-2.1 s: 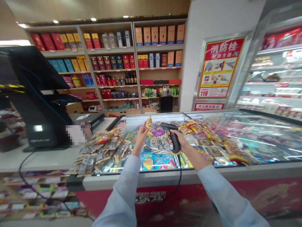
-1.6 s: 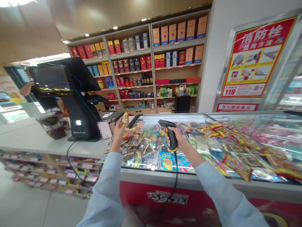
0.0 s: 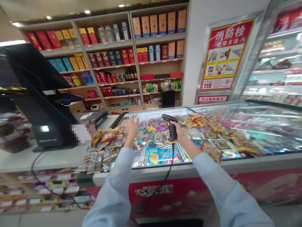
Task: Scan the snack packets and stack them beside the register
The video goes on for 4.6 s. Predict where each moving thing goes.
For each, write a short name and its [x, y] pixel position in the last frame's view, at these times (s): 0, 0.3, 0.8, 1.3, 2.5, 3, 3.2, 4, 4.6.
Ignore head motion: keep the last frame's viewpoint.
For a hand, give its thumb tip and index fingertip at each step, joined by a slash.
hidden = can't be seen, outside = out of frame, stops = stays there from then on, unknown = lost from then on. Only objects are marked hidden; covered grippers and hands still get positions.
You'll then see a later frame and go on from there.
black and orange barcode scanner: [172, 127] [204, 125] [226, 132] [227, 135] [205, 133] [188, 139] [185, 142] [182, 142] [183, 143]
yellow and red snack packet: hidden hidden [188, 121] [181, 120] [162, 116] [153, 130] [156, 133] [154, 129] [158, 134]
left hand: [138, 118]/[138, 115] [166, 116]/[165, 112] [192, 126]/[182, 115] [192, 130]/[185, 120] [166, 121]/[161, 111] [158, 139]/[156, 130] [157, 140]/[156, 130] [155, 136]/[158, 126] [163, 139]/[161, 133]
right hand: [170, 122]/[168, 124] [203, 119]/[201, 123] [224, 126]/[221, 128] [226, 129]/[222, 130] [202, 127]/[200, 132] [184, 133]/[184, 136] [181, 135]/[181, 139] [177, 138]/[177, 142] [179, 139]/[179, 141]

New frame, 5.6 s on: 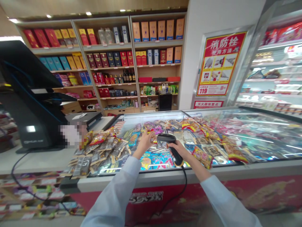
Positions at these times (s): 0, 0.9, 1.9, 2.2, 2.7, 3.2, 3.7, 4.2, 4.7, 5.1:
black and orange barcode scanner: [173, 148] [170, 149] [168, 148] [165, 148] [162, 145] [160, 149] [165, 151] [166, 150] [152, 148] [139, 152]
yellow and red snack packet: [151, 136] [147, 130] [143, 130] [143, 130] [144, 129] [145, 138] [137, 131] [138, 130] [108, 123] [99, 130]
left hand: [152, 143]/[155, 133] [149, 138]/[149, 127] [145, 136]/[143, 125] [145, 137]/[139, 124] [144, 133]/[139, 125] [145, 132]/[148, 132] [137, 125]/[137, 125] [139, 125]/[140, 124] [111, 124]/[107, 120] [101, 129]/[96, 127]
right hand: [168, 144]/[168, 146] [165, 145]/[166, 149] [162, 145]/[164, 148] [160, 145]/[161, 148] [158, 141]/[158, 143] [156, 146]/[155, 147] [159, 146]/[159, 150] [161, 146]/[160, 150] [149, 143]/[147, 145] [137, 146]/[135, 150]

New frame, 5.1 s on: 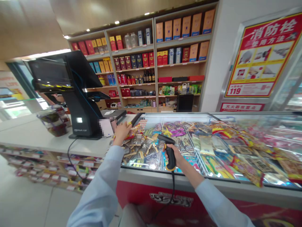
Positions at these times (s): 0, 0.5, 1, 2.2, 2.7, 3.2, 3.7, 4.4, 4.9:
black and orange barcode scanner: [169, 151] [167, 156] [170, 156] [283, 158] [281, 160] [285, 159] [261, 147] [214, 148] [207, 143]
clear packet of brown snack: hidden hidden hidden hidden [237, 153] [235, 146] [205, 124] [175, 121] [173, 118]
left hand: [130, 125]/[126, 122] [128, 135]/[125, 128] [134, 134]/[133, 128] [235, 143]/[232, 137] [238, 155]/[240, 148] [233, 153]/[233, 139] [203, 124]/[207, 124] [173, 121]/[177, 118] [172, 121]/[175, 120]
right hand: [167, 145]/[165, 149] [165, 148]/[163, 153] [168, 147]/[166, 149] [281, 149]/[275, 151] [280, 152]/[270, 152] [284, 151]/[274, 151] [259, 137]/[249, 139] [209, 140]/[208, 144] [202, 135]/[200, 139]

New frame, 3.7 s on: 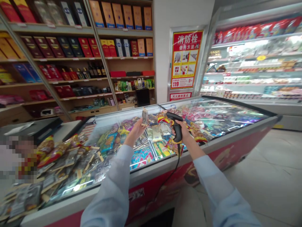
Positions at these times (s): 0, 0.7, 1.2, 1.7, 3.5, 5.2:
black and orange barcode scanner: [177, 127] [149, 139] [142, 137] [111, 146] [168, 124] [155, 139]
clear packet of brown snack: [145, 118] [116, 122] [113, 119] [72, 135] hidden hidden
left hand: [143, 118]/[147, 117] [113, 123]/[119, 119] [111, 123]/[116, 121] [75, 136]/[68, 132] [135, 118]/[136, 115] unknown
right hand: [175, 121]/[172, 124] [145, 133]/[145, 137] [137, 131]/[137, 135] [107, 139]/[105, 144] [166, 119]/[166, 121] [149, 134]/[150, 139]

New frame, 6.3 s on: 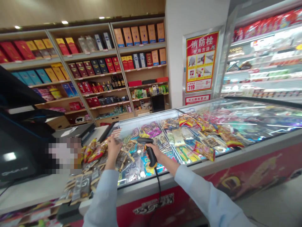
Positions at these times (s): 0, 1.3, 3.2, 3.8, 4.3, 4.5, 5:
black and orange barcode scanner: [150, 151] [148, 152] [198, 128] [171, 145] [170, 148] stops
clear packet of brown snack: [116, 134] [116, 143] hidden hidden hidden hidden hidden
left hand: [122, 142]/[117, 134] [120, 144]/[118, 143] unknown
right hand: [146, 144]/[145, 148] [146, 144]/[144, 149] [194, 124]/[195, 126] [166, 141]/[166, 143] [165, 145]/[166, 147] stops

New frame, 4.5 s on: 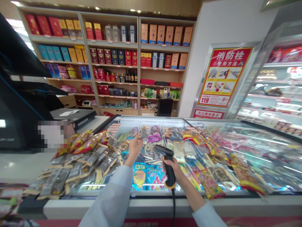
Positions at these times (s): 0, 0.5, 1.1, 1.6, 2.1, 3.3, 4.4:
black and orange barcode scanner: [168, 166] [169, 166] [169, 164] [146, 158] [136, 159] [168, 149] [218, 157]
clear packet of dark snack: [143, 133] [141, 133] [141, 133] [113, 142] [110, 147] hidden hidden
left hand: [143, 139]/[142, 134] [142, 138]/[142, 136] [140, 137]/[140, 133] [113, 143]/[115, 139] [115, 151]/[116, 146] [137, 141]/[132, 132] [185, 134]/[180, 131]
right hand: [164, 160]/[164, 162] [165, 160]/[165, 162] [165, 159]/[165, 162] [143, 152]/[141, 154] [133, 155]/[131, 156] [165, 145]/[163, 147] [218, 151]/[212, 151]

